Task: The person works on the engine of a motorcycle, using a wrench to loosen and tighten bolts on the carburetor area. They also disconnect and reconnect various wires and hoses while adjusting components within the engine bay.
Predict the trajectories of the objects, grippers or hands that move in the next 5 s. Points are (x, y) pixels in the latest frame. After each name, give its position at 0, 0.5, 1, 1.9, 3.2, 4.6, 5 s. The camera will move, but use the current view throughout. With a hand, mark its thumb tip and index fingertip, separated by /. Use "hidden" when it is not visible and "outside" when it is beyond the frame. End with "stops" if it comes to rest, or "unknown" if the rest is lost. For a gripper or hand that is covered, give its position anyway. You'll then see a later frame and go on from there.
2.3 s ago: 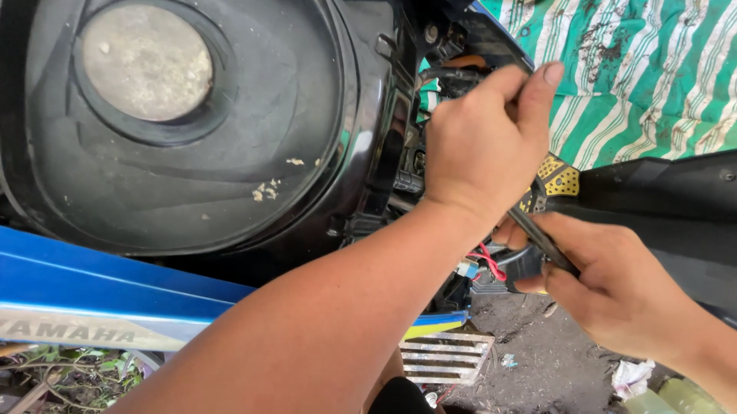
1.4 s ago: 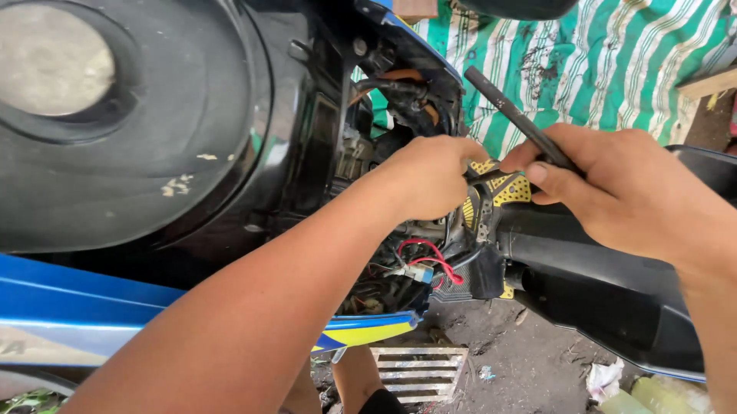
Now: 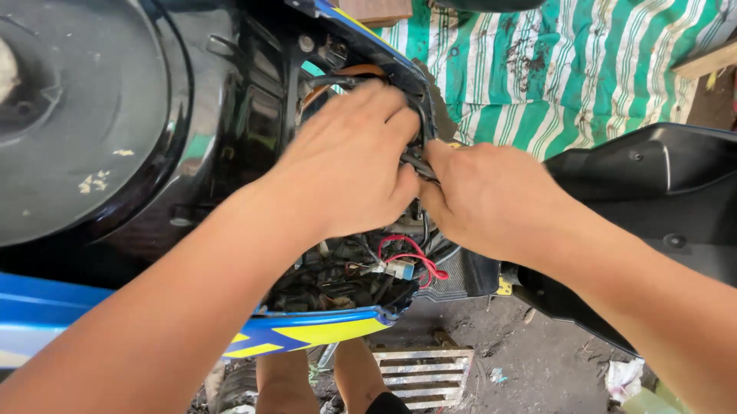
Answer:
dark metal T-handle socket wrench: (417, 168) (427, 149) (431, 156) (433, 146) (435, 180) (404, 196) (411, 195)
left hand: (412, 160)/(399, 149) (380, 71)/(421, 108) (410, 124)/(428, 113) (417, 117)/(435, 107) (421, 207)/(408, 151) (412, 218)/(379, 204) (394, 223)/(381, 216)
right hand: (420, 181)/(449, 185) (447, 179)/(420, 174) (453, 178)/(448, 179) (457, 175)/(430, 164) (470, 216)/(450, 218) (422, 208)/(432, 191) (416, 226)/(436, 179)

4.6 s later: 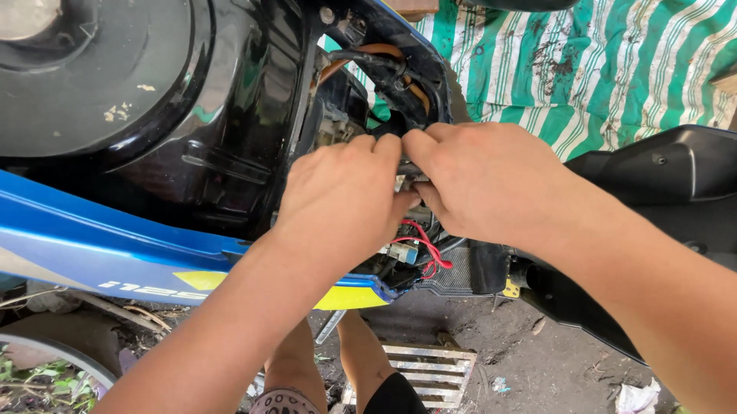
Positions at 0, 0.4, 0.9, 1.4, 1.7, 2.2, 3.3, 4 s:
dark metal T-handle socket wrench: (407, 170) (413, 170) (406, 181) (404, 174) (397, 179) (391, 180) (393, 167) (474, 135)
left hand: (413, 193)/(382, 176) (395, 195)/(382, 188) (393, 194)/(383, 190) (391, 189)/(378, 187) (375, 183)/(371, 190) (370, 185)/(368, 188) (378, 196)/(372, 175) (426, 150)/(442, 145)
right hand: (424, 183)/(435, 168) (416, 201)/(440, 157) (406, 186)/(436, 170) (398, 187)/(435, 169) (395, 181)/(429, 172) (393, 182)/(426, 178) (399, 182)/(424, 179) (480, 148)/(494, 152)

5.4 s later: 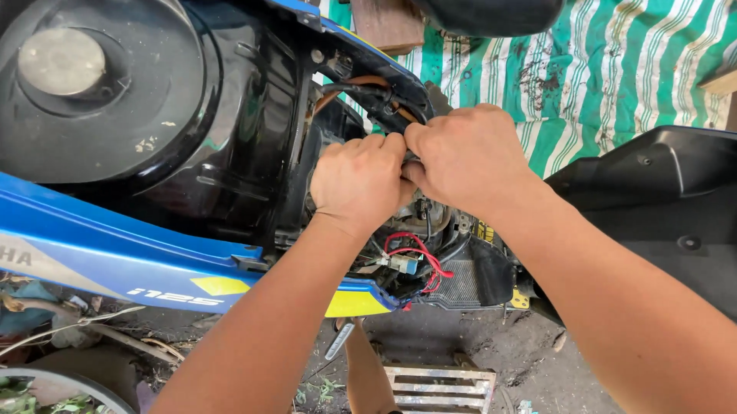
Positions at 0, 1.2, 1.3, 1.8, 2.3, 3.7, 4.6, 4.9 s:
dark metal T-handle socket wrench: (410, 158) (411, 144) (414, 142) (617, 193) (480, 245) (472, 243) stops
red wires with blue-white connector: (416, 256) (416, 256) (416, 256) (416, 256) (416, 256) (429, 280) (436, 274) (436, 282)
left hand: (392, 169)/(390, 165) (396, 156)/(389, 148) (400, 166)/(389, 144) (302, 129)/(254, 28) (275, 104)/(247, 8) (272, 97)/(250, 20) (266, 103)/(245, 28) (265, 103)/(244, 27)
right hand: (419, 164)/(427, 151) (417, 158)/(431, 142) (418, 154)/(429, 143) (667, 249)/(644, 210) (475, 304)/(474, 277) (363, 252)/(370, 229) (378, 248)/(383, 226) (373, 261)/(380, 226)

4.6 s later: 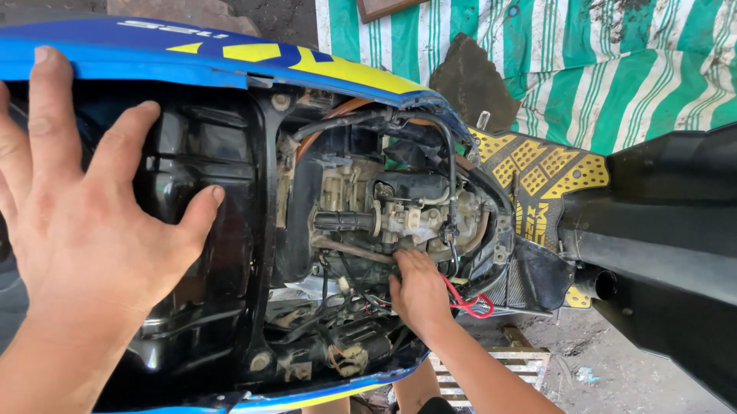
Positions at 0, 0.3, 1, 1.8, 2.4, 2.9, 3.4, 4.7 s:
left hand: (205, 196)/(150, 114) (204, 195)/(149, 112) (362, 250)/(361, 256) (356, 244)/(353, 247) (350, 247)/(344, 257) (343, 245)/(338, 255) (358, 235)/(357, 248) (361, 247)/(359, 250)
right hand: (393, 278)/(397, 251) (390, 291)/(396, 248) (363, 304)/(389, 263) (373, 318)/(389, 265) (370, 314)/(383, 260) (372, 319)/(387, 264) (367, 315)/(386, 260) (371, 313)/(389, 262)

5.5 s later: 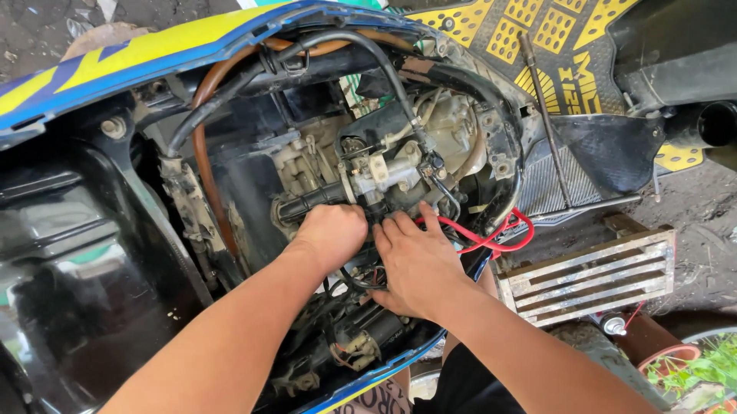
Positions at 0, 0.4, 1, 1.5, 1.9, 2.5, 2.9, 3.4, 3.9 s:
small metal bolt: hidden hidden hidden hidden (331, 227) (330, 213) stops
red wires with blue-white connector: (483, 240) (485, 242) (489, 243) (487, 245) (458, 232) stops
left hand: (355, 224)/(353, 228) (352, 226)/(351, 227) (347, 227)/(344, 228) (339, 228)/(343, 219) (325, 234)/(342, 222) (327, 223)/(332, 203) stops
right hand: (372, 300)/(379, 230) (371, 300)/(379, 229) (374, 299)/(380, 229) (375, 299)/(380, 231) (367, 283)/(368, 222) (359, 242)/(352, 198) (352, 242)/(353, 185) stops

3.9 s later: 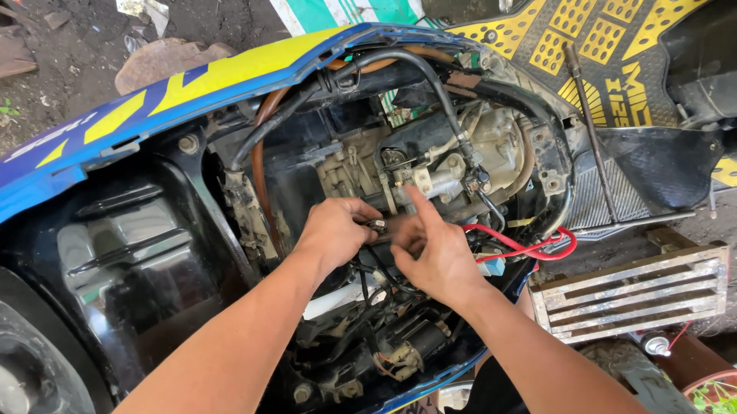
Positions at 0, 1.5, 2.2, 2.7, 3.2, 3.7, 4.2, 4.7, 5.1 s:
left hand: (374, 236)/(377, 217) (365, 238)/(373, 245) (366, 242)/(376, 244) (370, 242)/(379, 241) (371, 244)/(377, 249) (377, 245)/(382, 238) (377, 241)/(380, 251) (377, 243)/(383, 244) (376, 241)/(384, 240)
right hand: (397, 251)/(402, 196) (421, 292)/(409, 245) (423, 296)/(411, 248) (422, 298)/(414, 245) (424, 299)/(415, 244) (424, 300)/(416, 244) (427, 298)/(418, 243) stops

